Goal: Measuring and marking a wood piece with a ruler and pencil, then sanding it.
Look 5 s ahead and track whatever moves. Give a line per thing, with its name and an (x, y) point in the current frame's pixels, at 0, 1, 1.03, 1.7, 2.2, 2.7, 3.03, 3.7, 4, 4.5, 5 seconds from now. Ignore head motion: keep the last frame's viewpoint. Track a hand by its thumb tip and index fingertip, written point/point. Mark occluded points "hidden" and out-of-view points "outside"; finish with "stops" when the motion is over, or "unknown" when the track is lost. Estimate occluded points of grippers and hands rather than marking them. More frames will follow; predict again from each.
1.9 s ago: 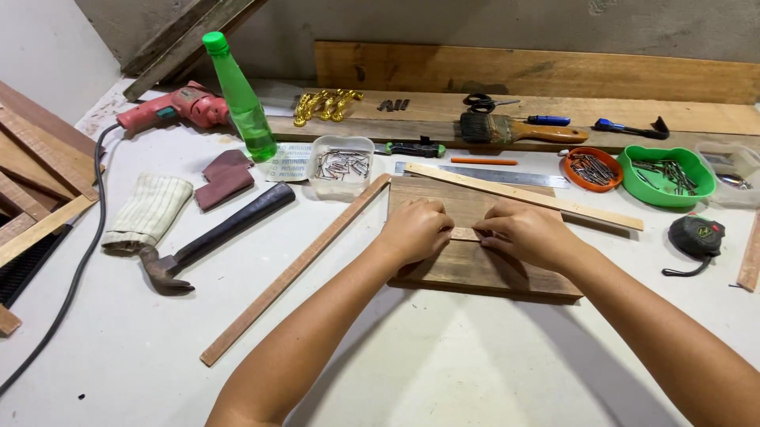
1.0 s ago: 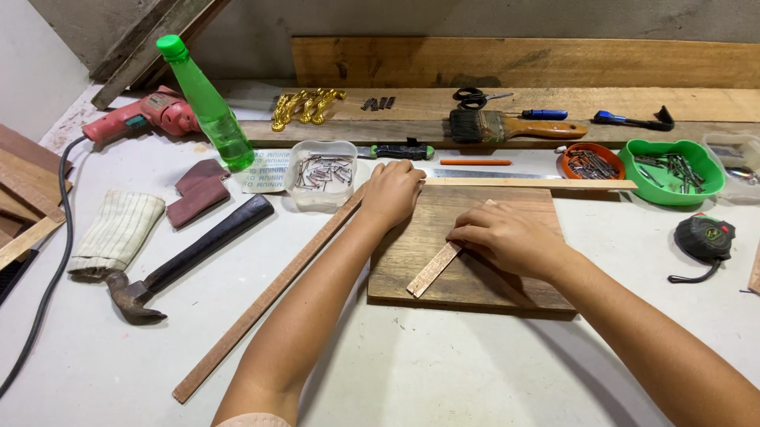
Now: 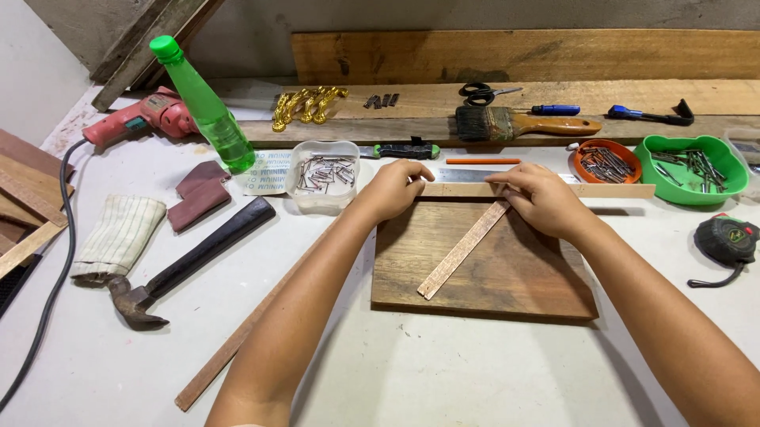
long pale wooden strip: (532, 190) (513, 199) (513, 200) (512, 193) stops
steel ruler: (487, 176) (487, 176) (487, 176) (482, 167) (483, 157) (519, 234) (543, 261) (547, 268) (549, 268) (537, 266) (536, 261)
left hand: (425, 183)/(433, 175) (413, 219)/(415, 209) (413, 214)/(415, 203) (410, 177)/(415, 163) (405, 161)/(412, 154) (416, 229)/(424, 221) (429, 260)/(432, 235) (420, 254)/(424, 216) (431, 256)/(434, 233) (423, 258)/(423, 240) (412, 250)/(416, 243)
right hand: (506, 192)/(492, 178) (458, 225)/(457, 214) (460, 217)/(458, 207) (463, 178)/(461, 166) (468, 165)/(463, 159) (480, 248)/(472, 217) (491, 264)/(491, 234) (505, 270)/(503, 240) (506, 274)/(503, 237) (529, 276)/(555, 248) (550, 272)/(555, 242)

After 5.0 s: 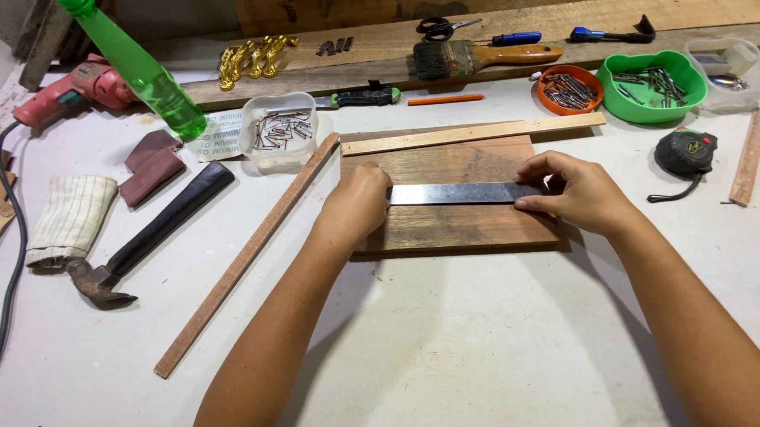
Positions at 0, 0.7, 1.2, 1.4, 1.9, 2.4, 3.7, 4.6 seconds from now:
short wooden strip: (420, 198) (420, 198) (420, 198) (420, 198) (420, 198) (446, 171) stops
long reddish-brown wooden strip: (251, 250) (251, 250) (251, 250) (251, 250) (265, 245) (268, 239) (393, 223) (458, 214)
steel ruler: (499, 192) (499, 193) (500, 193) (492, 188) (455, 201) (449, 164) (492, 112) (490, 112)
left hand: (381, 202)/(385, 195) (382, 204)/(382, 185) (382, 206)/(381, 183) (367, 186)/(368, 161) (304, 204)/(291, 182) (310, 208)/(301, 188) (439, 216)/(441, 194) (461, 220)/(461, 204)
right hand: (518, 208)/(522, 178) (518, 207)/(527, 181) (520, 208)/(531, 179) (514, 205)/(530, 176) (475, 213)/(481, 187) (489, 186)/(503, 167) (503, 120)/(503, 110) (492, 219)/(483, 199)

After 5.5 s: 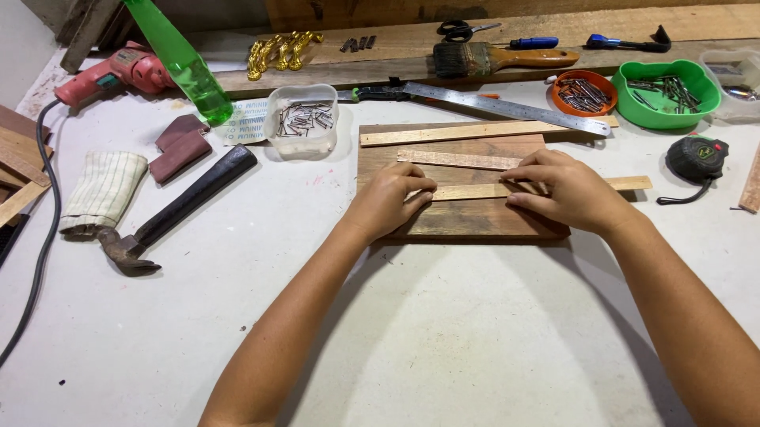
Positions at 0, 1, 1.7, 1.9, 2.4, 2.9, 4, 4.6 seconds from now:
short wooden strip: (465, 160) (454, 164) (408, 174) (399, 183) (402, 190) (401, 190) (405, 184) (397, 177)
long pale wooden strip: (488, 129) (488, 129) (488, 129) (488, 129) (489, 130) (487, 120) (503, 123) (502, 124)
left hand: (432, 198)/(433, 188) (383, 192)/(385, 177) (370, 153)/(361, 133) (377, 147)/(361, 134) (383, 156)/(366, 132) (383, 154)/(372, 131) (389, 149)/(376, 120) (406, 191)/(386, 169)
right hand: (508, 200)/(503, 182) (471, 172)/(465, 152) (407, 182)/(400, 160) (396, 192)/(392, 168) (416, 145)/(404, 132) (425, 142)/(403, 130) (437, 146)/(406, 136) (425, 202)/(412, 187)

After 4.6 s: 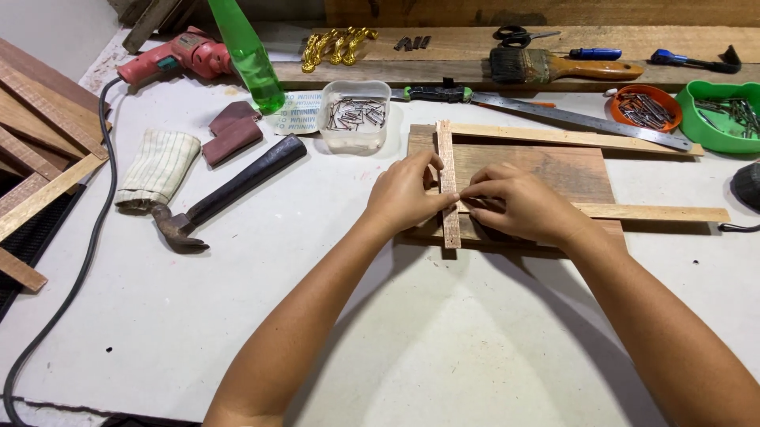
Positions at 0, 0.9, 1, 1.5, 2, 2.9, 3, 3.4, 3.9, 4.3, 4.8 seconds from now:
short wooden strip: (448, 184) (439, 185) (438, 182) (437, 182) (437, 183) (441, 190) (440, 189) (438, 191) (438, 192) stops
long reddish-brown wooden strip: (584, 210) (575, 196) (579, 207) (585, 222) stops
left hand: (456, 199)/(436, 174) (447, 194)/(441, 163) (447, 192)/(438, 160) (442, 189)/(433, 161) (441, 189)/(432, 162) (439, 191)/(431, 128) (439, 191)/(431, 127) (437, 197)/(435, 131) (436, 194)/(437, 128) (437, 200)/(435, 134) (453, 176)/(440, 109)
right hand: (475, 213)/(462, 195) (482, 229)/(453, 210) (482, 234)/(452, 215) (487, 238)/(456, 220) (488, 239)/(457, 222) (462, 143)/(456, 131) (462, 144)/(456, 132) (458, 144)/(450, 132) (458, 145)/(451, 132) (459, 148)/(452, 136) (487, 139)/(481, 117)

